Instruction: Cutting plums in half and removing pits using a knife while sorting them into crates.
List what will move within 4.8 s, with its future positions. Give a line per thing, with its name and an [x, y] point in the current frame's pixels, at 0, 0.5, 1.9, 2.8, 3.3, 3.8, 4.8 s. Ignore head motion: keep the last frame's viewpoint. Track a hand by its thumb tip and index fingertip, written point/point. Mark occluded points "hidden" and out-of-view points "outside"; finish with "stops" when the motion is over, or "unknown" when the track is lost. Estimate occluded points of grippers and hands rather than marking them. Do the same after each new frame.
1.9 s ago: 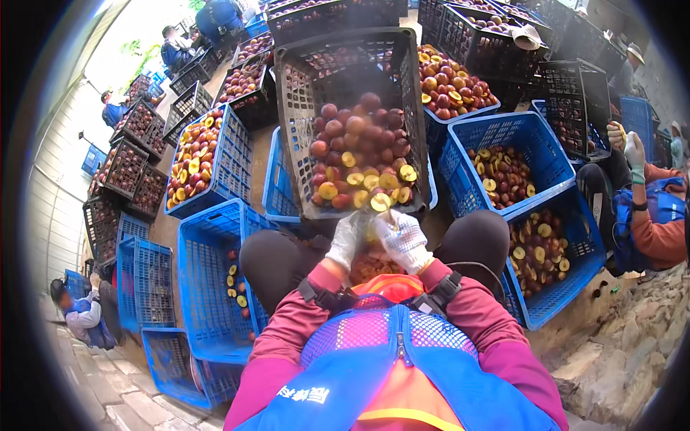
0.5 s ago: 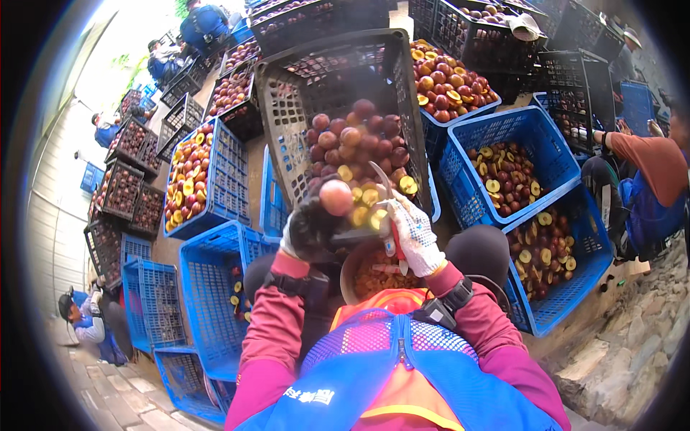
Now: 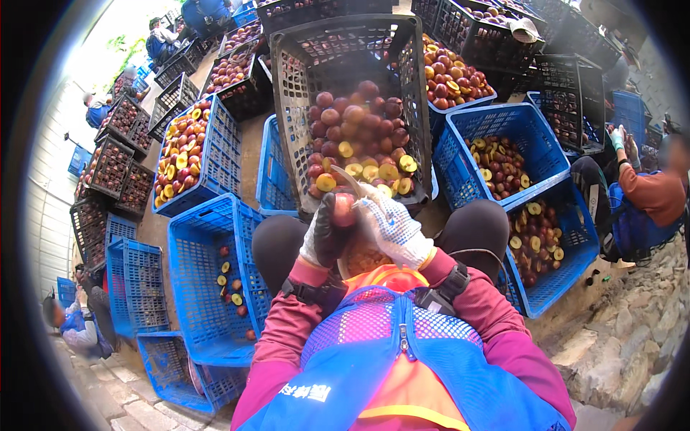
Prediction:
curved knife with red handle: [359, 192] [352, 197] [381, 236] [368, 234] [374, 241] [404, 215] [375, 165]
red plum: [343, 209] [339, 203] [352, 218] [349, 214] [355, 223] [370, 219] [348, 226]
left hand: [328, 195]/[349, 191] [334, 201]/[345, 199] [345, 227]/[356, 211] [354, 216]/[346, 201] [344, 220]/[359, 237] [370, 228]/[372, 209] [353, 234]/[355, 217]
right hand: [365, 207]/[360, 186] [351, 214]/[355, 211] [384, 256]/[388, 249] [372, 251]/[377, 252] [381, 262]/[383, 229] [385, 224]/[381, 227] [353, 189]/[356, 198]

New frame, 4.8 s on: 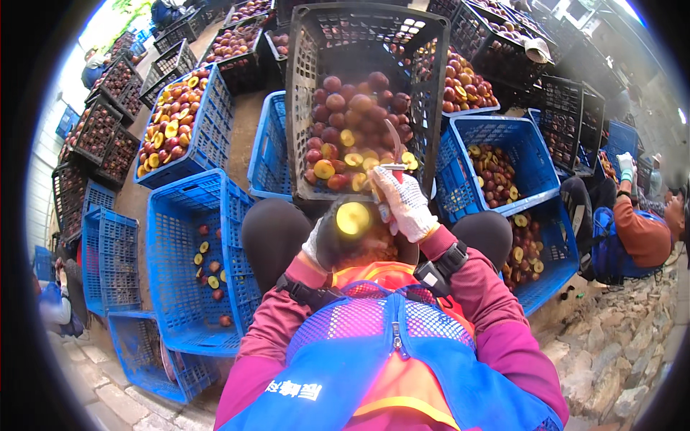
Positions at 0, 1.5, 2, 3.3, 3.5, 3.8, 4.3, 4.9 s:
curved knife with red handle: [398, 159] [445, 189] [484, 159] [397, 215] [376, 204] [365, 201] [374, 222] [404, 214]
black plastic crate of plums: [364, 106] [370, 113] [372, 121] stops
red plum: [353, 219] [403, 206] [403, 206] hidden hidden hidden hidden hidden
orange-red plum: hidden hidden hidden [339, 219] [344, 222] [346, 219] [362, 232] [352, 200]
left hand: [366, 228]/[368, 211] [300, 220]/[293, 209] [360, 115]/[354, 109] [332, 225]/[339, 204] [333, 222]/[349, 203] [337, 218]/[354, 206] [366, 235]/[372, 226] [349, 205]/[353, 177]
right hand: [373, 181]/[372, 191] [441, 194]/[445, 198] [482, 160]/[475, 161] [390, 233]/[390, 223] [378, 229]/[372, 211] [364, 225]/[363, 200] [372, 237]/[373, 229] [402, 231]/[401, 214]

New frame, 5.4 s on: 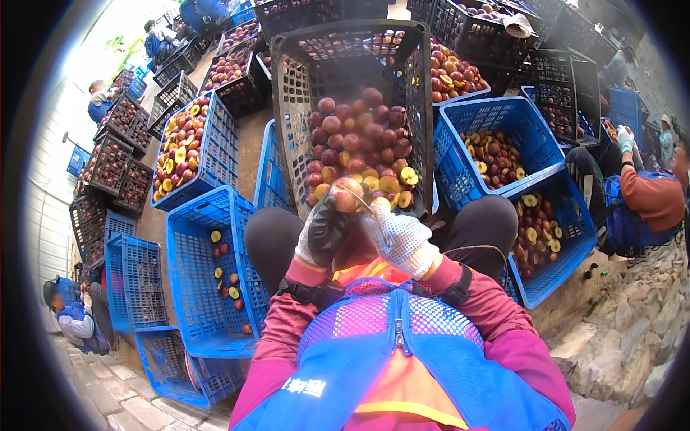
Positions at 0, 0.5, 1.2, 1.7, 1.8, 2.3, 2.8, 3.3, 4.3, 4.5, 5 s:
curved knife with red handle: [369, 209] [361, 217] [366, 230] [373, 191] [374, 196] [349, 194] [331, 210] [346, 199] [381, 175] [424, 183] [418, 166]
orange-red plum: [346, 195] [343, 200] [346, 215] [356, 210] [354, 215] [344, 209] [339, 215] [335, 224] [293, 221] [193, 235] hidden
left hand: [331, 195]/[347, 184] [335, 196]/[351, 196] [322, 198]/[350, 201] [351, 204]/[356, 194] [351, 213]/[355, 204] [362, 223]/[365, 208] [353, 228]/[359, 213] [353, 232]/[357, 212] [289, 216]/[298, 204] [206, 229]/[194, 223] [362, 136]/[353, 125]
right hand: [369, 223]/[376, 220] [363, 231]/[373, 228] [374, 237]/[371, 218] [355, 211]/[356, 208] [349, 214]/[352, 215] [332, 215]/[347, 212] [329, 224]/[344, 211] [332, 234]/[341, 217] [375, 195]/[379, 193] [413, 193]/[410, 192] [418, 173]/[411, 172]

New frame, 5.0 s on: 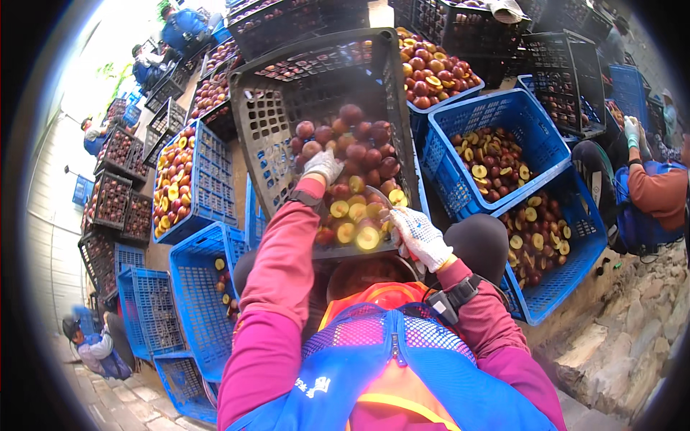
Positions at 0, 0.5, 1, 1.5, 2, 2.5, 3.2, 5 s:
curved knife with red handle: [391, 210] [391, 202] [314, 248] [316, 253] [316, 249] [352, 264] [331, 279] [331, 246]
red plum: hidden [309, 186] [302, 264] [305, 270] [303, 268] [305, 264] [305, 277] [316, 262]
left hand: [339, 166]/[331, 153] [308, 186]/[314, 170] [307, 277]/[308, 247] [317, 281]/[313, 255] [313, 278]/[313, 253] [312, 272]/[304, 253] [295, 279]/[308, 265] [309, 258]/[319, 250]
right hand: [390, 220]/[384, 217] [391, 208]/[383, 206] [320, 268]/[313, 247] [317, 269]/[319, 257] [318, 265]/[323, 254] [353, 274]/[355, 260] [332, 292]/[340, 289] [311, 267]/[322, 258]

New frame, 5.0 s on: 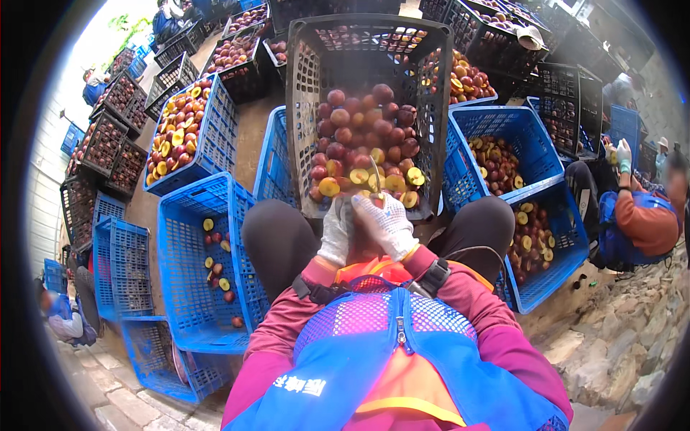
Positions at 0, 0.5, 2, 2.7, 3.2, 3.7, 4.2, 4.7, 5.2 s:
curved knife with red handle: [379, 191] [347, 211] [362, 179] [378, 190] [405, 178] [455, 184] [446, 183] [423, 183] [434, 165]
red plum: [358, 207] [352, 213] [343, 190] [313, 200] [278, 170] hidden hidden hidden hidden
yellow-fleshed plum half: hidden hidden hidden hidden hidden [355, 193] [221, 190] hidden hidden
left hand: [351, 202]/[358, 198] [370, 230]/[378, 216] [335, 187]/[338, 191] [307, 202]/[319, 205] [257, 158]/[279, 168] [383, 203]/[376, 191] [233, 192]/[218, 177] [356, 141]/[347, 133] [375, 126]/[379, 124]
right hand: [357, 207]/[365, 203] [341, 223]/[363, 213] [349, 198]/[344, 186] [370, 180]/[356, 200] [394, 175]/[387, 183] [449, 166]/[437, 172] [433, 187]/[431, 194] [418, 190]/[414, 185] [433, 171]/[425, 166]

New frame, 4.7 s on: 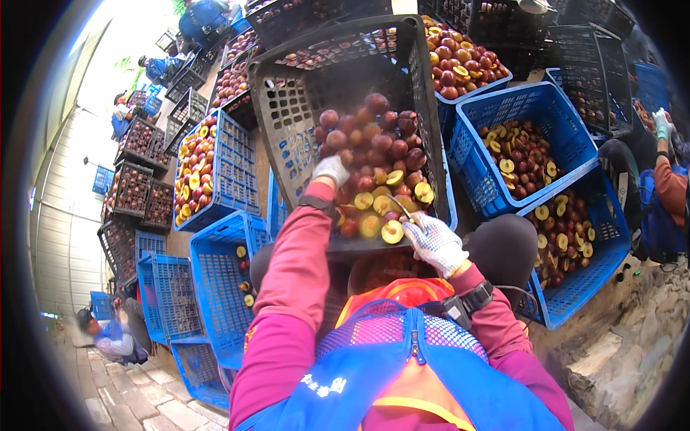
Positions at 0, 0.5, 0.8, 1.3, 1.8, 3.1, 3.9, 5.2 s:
curved knife with red handle: [411, 219] [421, 197] [366, 212] [333, 243] [345, 232] [347, 259] [348, 261] [355, 240]
dark red plum: hidden [346, 164] [331, 226] [322, 255] [325, 252] [316, 252] [329, 245] [340, 256]
left hand: [348, 170]/[340, 161] [346, 165]/[355, 158] [315, 232]/[334, 212] [322, 266]/[334, 240] [334, 262]/[350, 242] [311, 263]/[318, 234] [328, 242]/[328, 225] [326, 253]/[339, 244]
right hand: [404, 230]/[403, 221] [418, 206]/[411, 199] [372, 234]/[359, 229] [337, 265]/[334, 241] [346, 256]/[346, 248] [345, 279]/[353, 263] [347, 277]/[359, 275] [333, 257]/[347, 248]

